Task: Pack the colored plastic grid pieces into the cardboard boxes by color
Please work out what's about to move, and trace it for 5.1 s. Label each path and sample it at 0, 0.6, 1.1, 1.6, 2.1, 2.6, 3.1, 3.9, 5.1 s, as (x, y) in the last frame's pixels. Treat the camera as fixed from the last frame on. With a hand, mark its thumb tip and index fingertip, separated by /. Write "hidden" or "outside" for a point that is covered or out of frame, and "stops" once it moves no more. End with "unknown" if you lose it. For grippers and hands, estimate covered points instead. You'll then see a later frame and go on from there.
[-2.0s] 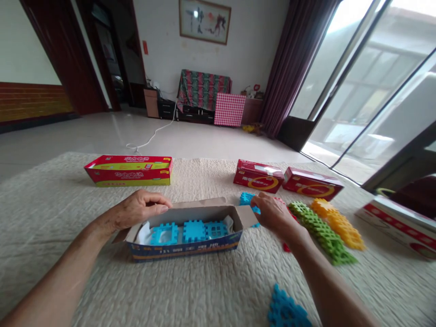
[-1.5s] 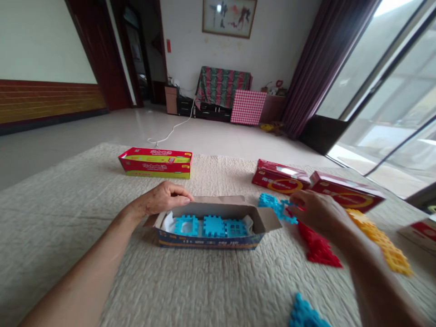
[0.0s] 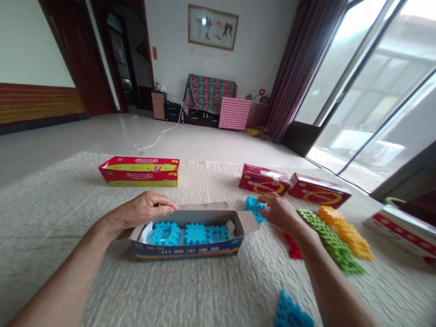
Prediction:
blue square grid piece: (260, 214) (260, 215) (262, 228) (263, 240) (225, 219) (215, 233) stops
blue square grid piece: hidden hidden hidden hidden hidden (248, 201) (251, 200) (252, 189) (191, 234)
right hand: (264, 208)/(257, 203) (266, 210)/(262, 209) (267, 220)/(264, 219) (269, 249)/(266, 240) (233, 229)/(226, 217) (249, 203)/(249, 198) (259, 201)/(248, 197) (252, 196)/(248, 191) (261, 197)/(256, 194)

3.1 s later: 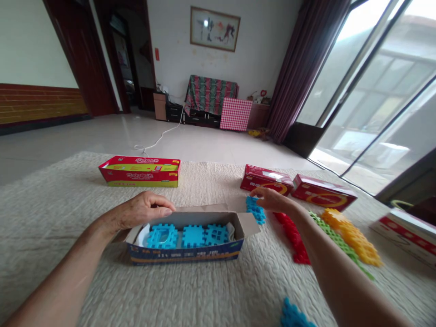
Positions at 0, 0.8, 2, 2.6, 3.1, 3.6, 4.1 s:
blue square grid piece: (253, 202) (254, 191) (191, 236) stops
blue square grid piece: hidden hidden (254, 206) (254, 204) (241, 207) (217, 235) (217, 235)
right hand: (261, 203)/(250, 199) (254, 198)/(250, 193) (263, 198)/(258, 195) (259, 204)/(252, 204) (241, 215)/(236, 206) (237, 227)/(231, 216) (259, 208)/(250, 202)

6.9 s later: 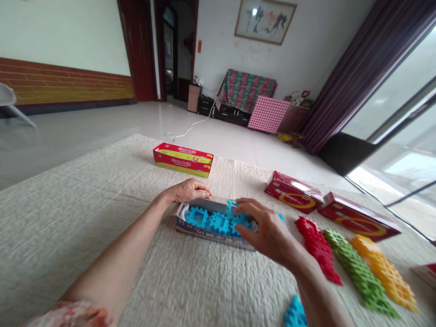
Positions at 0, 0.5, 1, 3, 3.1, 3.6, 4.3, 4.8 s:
blue square grid piece: (236, 213) (221, 222) (221, 222) hidden hidden hidden hidden hidden
blue square grid piece: (281, 217) (281, 217) (278, 215) (228, 226) stops
blue square grid frame piece: hidden hidden hidden hidden (279, 221) (273, 209) (257, 236) (257, 236)
right hand: (242, 225)/(236, 213) (240, 220)/(238, 210) (282, 220)/(275, 211) unknown

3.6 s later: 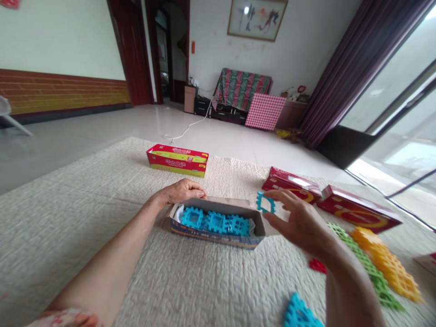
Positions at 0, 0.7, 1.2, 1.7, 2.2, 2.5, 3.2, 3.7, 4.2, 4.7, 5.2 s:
blue cardboard box: (216, 227) (216, 227) (216, 227) (216, 227) (216, 227) (216, 227) (216, 227) (216, 227) (235, 245) stops
blue square grid frame piece: (266, 204) (249, 233) (249, 233) (249, 233) (249, 233) (249, 233) (249, 233) (249, 233) hidden hidden hidden
blue triangular grid piece: (300, 313) (300, 313) (300, 313) (298, 315) (314, 322) (237, 242) (235, 238) (235, 238) hidden hidden hidden
left hand: (204, 195)/(206, 200) (204, 195)/(207, 200) (205, 198)/(207, 201) (213, 205)/(215, 209) (221, 210)/(223, 217) (220, 206)/(223, 212) (220, 206)/(223, 213) (180, 188)/(182, 185) (170, 212)/(181, 206) (190, 211)/(193, 207) (200, 215)/(197, 195)
right hand: (268, 212)/(263, 196) (255, 225)/(248, 212) (303, 288)/(288, 266) outside/(288, 309) outside/(295, 305) (245, 253)/(233, 234) (249, 245)/(240, 228) (346, 246)/(352, 231) (303, 264)/(300, 246) (293, 261)/(290, 236) (292, 251)/(290, 232)

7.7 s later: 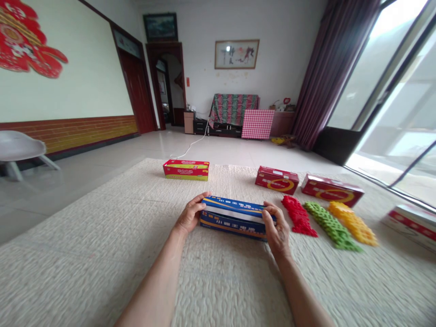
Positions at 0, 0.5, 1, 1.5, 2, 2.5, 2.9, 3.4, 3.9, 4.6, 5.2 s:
blue cardboard box: (234, 218) (234, 219) (234, 218) (236, 218) (236, 217) (237, 197) (232, 178) (230, 175) stops
dark red cardboard box with gold ring: (277, 180) (277, 180) (277, 180) (277, 180) (277, 180) (277, 180) (277, 180) (277, 180) (278, 180) (272, 188) (264, 213)
right hand: (265, 212)/(264, 212) (267, 213)/(263, 210) (266, 217)/(264, 212) (269, 216)/(272, 206) (272, 232)/(280, 225) (258, 210)/(264, 203) (250, 189)/(253, 184) (261, 188)/(259, 178) (294, 184)/(296, 176) (299, 189)/(296, 185) (291, 228)/(287, 208)

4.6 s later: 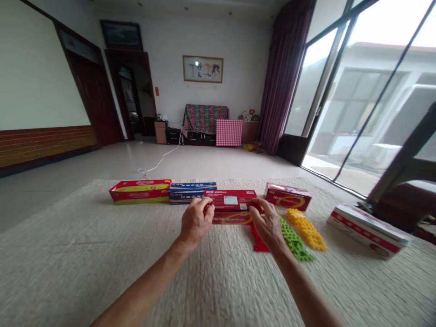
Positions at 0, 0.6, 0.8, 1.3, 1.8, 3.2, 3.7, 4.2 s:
dark red cardboard box with gold ring: (230, 206) (223, 238) (222, 238) (222, 241) (223, 243) (234, 252) (233, 250) (229, 247)
left hand: (213, 206)/(215, 200) (203, 246)/(199, 223) (202, 246)/(193, 219) (200, 249)/(194, 219) (199, 249)/(193, 220) (208, 256)/(207, 231) (208, 256)/(205, 230) (210, 250)/(200, 224)
right hand: (253, 206)/(251, 201) (248, 252)/(245, 228) (247, 250)/(245, 223) (247, 253)/(248, 222) (246, 251)/(248, 226) (264, 226)/(264, 224) (259, 229)/(256, 219) (245, 246)/(248, 217)

